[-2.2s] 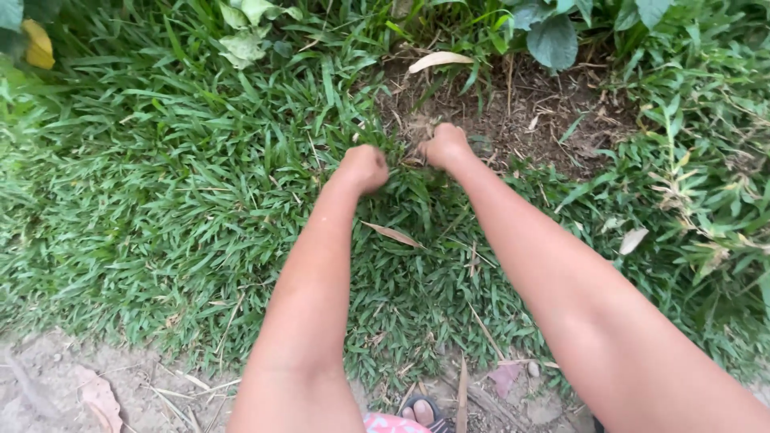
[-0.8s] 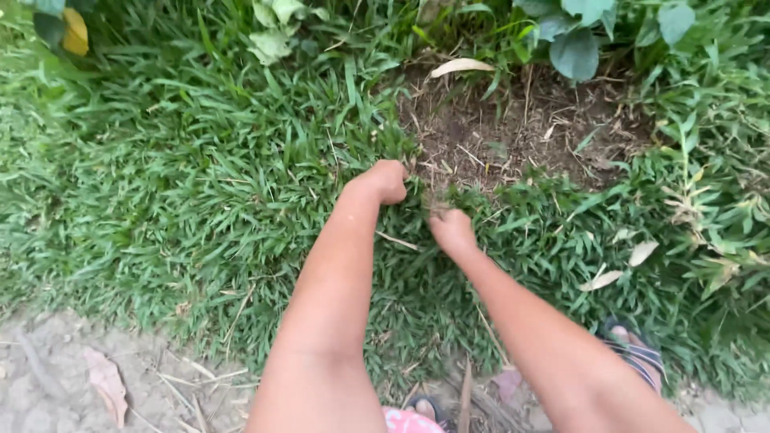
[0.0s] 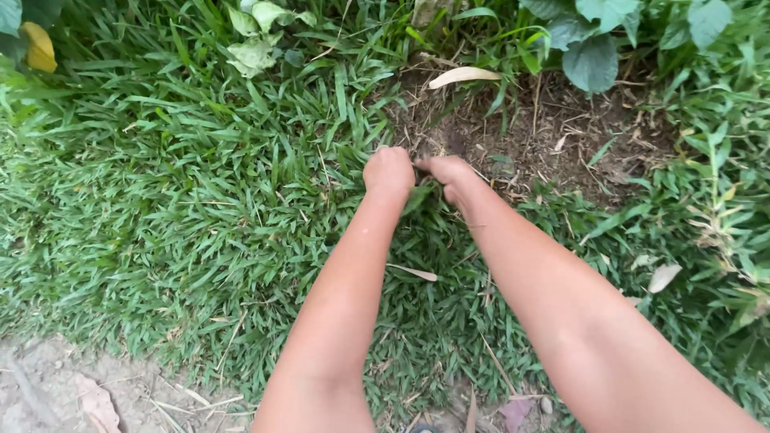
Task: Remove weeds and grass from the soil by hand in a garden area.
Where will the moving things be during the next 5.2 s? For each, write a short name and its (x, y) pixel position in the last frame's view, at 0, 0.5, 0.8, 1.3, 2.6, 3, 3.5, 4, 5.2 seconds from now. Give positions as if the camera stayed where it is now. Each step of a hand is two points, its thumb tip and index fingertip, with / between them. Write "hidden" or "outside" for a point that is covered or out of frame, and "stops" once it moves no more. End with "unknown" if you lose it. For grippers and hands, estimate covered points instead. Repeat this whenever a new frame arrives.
clump of grass with roots: (453, 163) (418, 159) (422, 162) (420, 196) outside outside outside hidden hidden
left hand: (400, 163)/(399, 164) (405, 173)/(403, 171) (406, 176)/(407, 175) (401, 206)/(406, 199) (745, 170)/(674, 161) (759, 191)/(670, 196) outside (618, 193)/(606, 187) (642, 215)/(631, 220)
right hand: (416, 157)/(415, 166) (406, 164)/(413, 175) (413, 168)/(426, 182) (412, 204)/(420, 224) outside outside outside (656, 151)/(634, 149) (615, 208)/(622, 200)

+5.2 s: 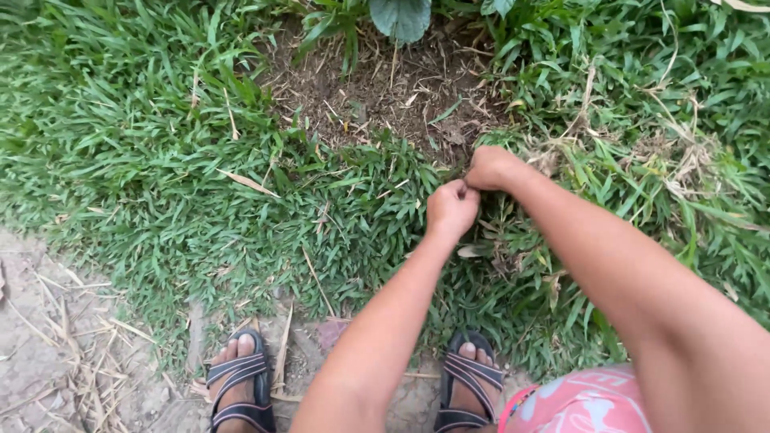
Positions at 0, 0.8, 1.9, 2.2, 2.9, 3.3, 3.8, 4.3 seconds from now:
small tuft of grass: (464, 176) (429, 152) (440, 158) (599, 129) hidden hidden hidden hidden
left hand: (472, 185)/(470, 190) (401, 184)/(405, 182) (417, 164)/(417, 157) (527, 147)/(507, 120) (508, 134)/(505, 129) (471, 136)/(463, 117) (482, 139)/(475, 124) (486, 147)/(480, 136)
right hand: (468, 180)/(482, 176) (430, 164)/(439, 157) (442, 163)/(451, 171) (602, 136)/(617, 137) (572, 83)/(565, 80) (487, 104)/(483, 81) (497, 79)/(504, 69) (509, 103)/(512, 106)

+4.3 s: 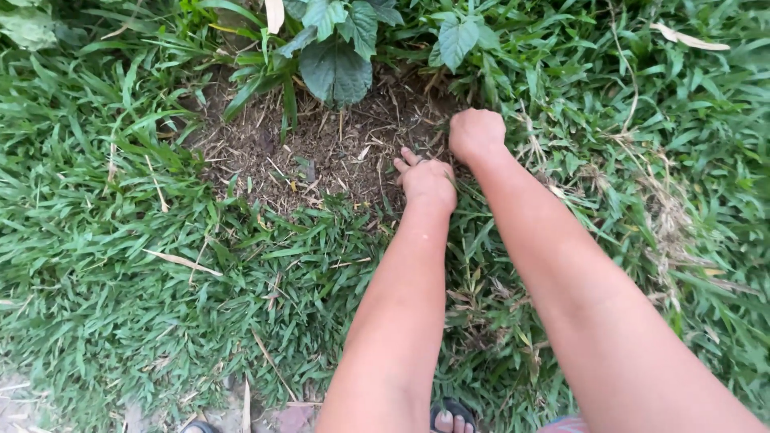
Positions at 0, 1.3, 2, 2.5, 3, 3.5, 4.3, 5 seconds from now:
clump of weeds with soil-covered roots: hidden (444, 113) (461, 96) (460, 107) (439, 153) (450, 116) (444, 157) (478, 101)
left hand: (441, 185)/(434, 172) (438, 174)/(428, 165) (430, 183)/(423, 161) (435, 183)/(424, 167) (433, 178)/(435, 149) (433, 178)/(433, 158) (437, 171)/(437, 144) (451, 164)/(437, 128)
right hand: (461, 134)/(464, 135) (454, 128)/(460, 127) (461, 108)/(462, 98) (463, 123)/(465, 124) (452, 170)/(455, 163) (473, 119)/(478, 113) (459, 177)/(461, 173) (493, 110)/(495, 112)

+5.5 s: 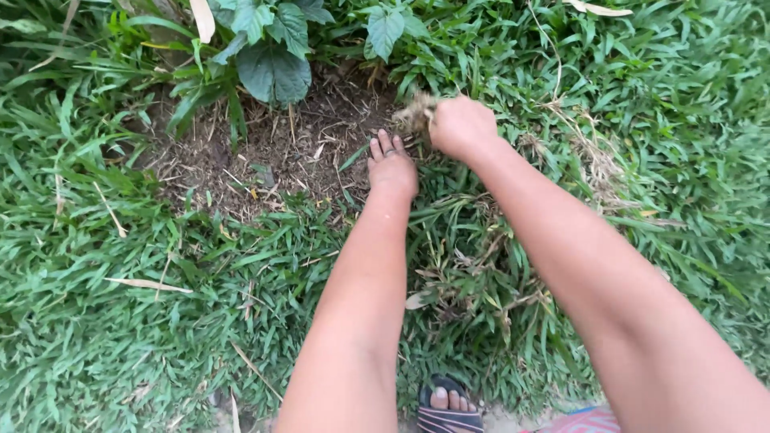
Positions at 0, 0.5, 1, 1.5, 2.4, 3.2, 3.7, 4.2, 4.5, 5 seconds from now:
clump of weeds with soil-covered roots: (417, 114) (405, 127) (424, 142) (577, 121) (553, 130) (553, 130) (553, 130) (553, 130) (553, 130) hidden
tuft of grass with brown roots: hidden hidden hidden hidden hidden hidden hidden (404, 173) (410, 175) (431, 177)
left hand: (405, 168)/(391, 134) (399, 177)/(387, 149) (401, 180)/(385, 144) (495, 188)/(446, 149) (423, 207)/(428, 169) (432, 215)/(430, 190) (426, 234)/(425, 196) (398, 220)/(391, 197) (392, 193)/(380, 168) (412, 203)/(398, 170)
right hand: (438, 127)/(447, 126) (427, 139)/(430, 128) (436, 155)/(440, 156) (557, 164)/(602, 156) (455, 158)/(440, 154) (439, 168)/(446, 167) (418, 144)/(437, 138) (403, 182)/(408, 174) (409, 179)/(417, 180) (421, 186)/(427, 188)

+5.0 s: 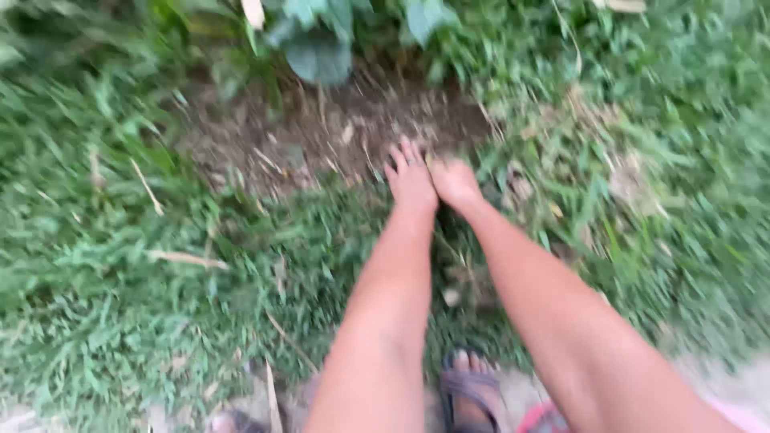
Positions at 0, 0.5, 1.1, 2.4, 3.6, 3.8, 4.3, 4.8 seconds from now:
tuft of grass with brown roots: (443, 161) (593, 116) (576, 111) (576, 111) hidden hidden hidden hidden
small tuft of weeds: hidden hidden hidden (441, 152) (624, 131) hidden hidden hidden
left hand: (428, 186)/(414, 153) (456, 189)/(451, 156) (437, 213)/(440, 199) (412, 174)/(403, 147) (446, 217)/(464, 180) (452, 233)/(458, 199) (389, 171)/(393, 169) (428, 188)/(433, 185)
right hand: (434, 169)/(439, 172) (592, 144)/(635, 129) (441, 155)/(442, 151) (438, 151)/(452, 149) (625, 105)/(657, 118) (580, 86)/(589, 75) (479, 150)/(476, 147) (468, 165)/(482, 161)

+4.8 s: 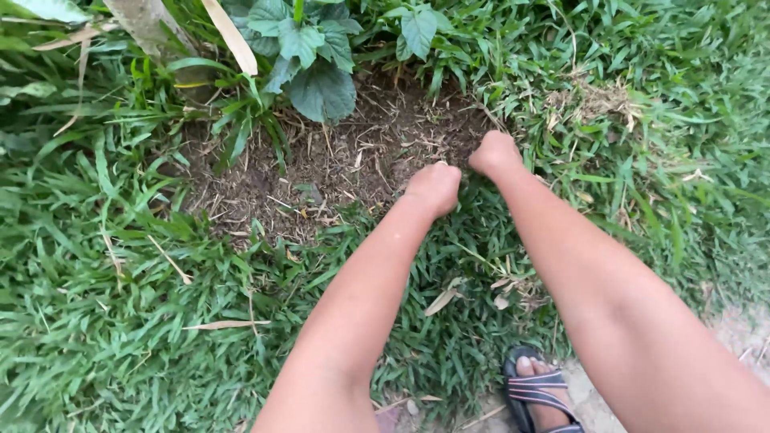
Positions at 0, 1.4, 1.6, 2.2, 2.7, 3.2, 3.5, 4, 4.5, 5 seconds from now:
small tuft of grass: hidden (463, 188) (460, 184) (458, 183) (588, 141) hidden hidden hidden hidden hidden
left hand: (443, 190)/(446, 186) (431, 192)/(434, 164) (428, 192)/(433, 163) (428, 196)/(433, 164) (434, 222)/(466, 190) (405, 258)/(441, 249) (398, 199)/(421, 192) (428, 231)/(433, 220) (436, 226)/(444, 186) (439, 226)/(442, 187)
right hand: (474, 158)/(487, 152) (464, 194)/(473, 185) (461, 189)/(467, 185) (454, 182)/(461, 192) (586, 143)/(599, 156) (461, 175)/(451, 170) (441, 197)/(452, 197) (455, 201)/(458, 200) (465, 199)/(476, 210) (471, 204)/(469, 221)

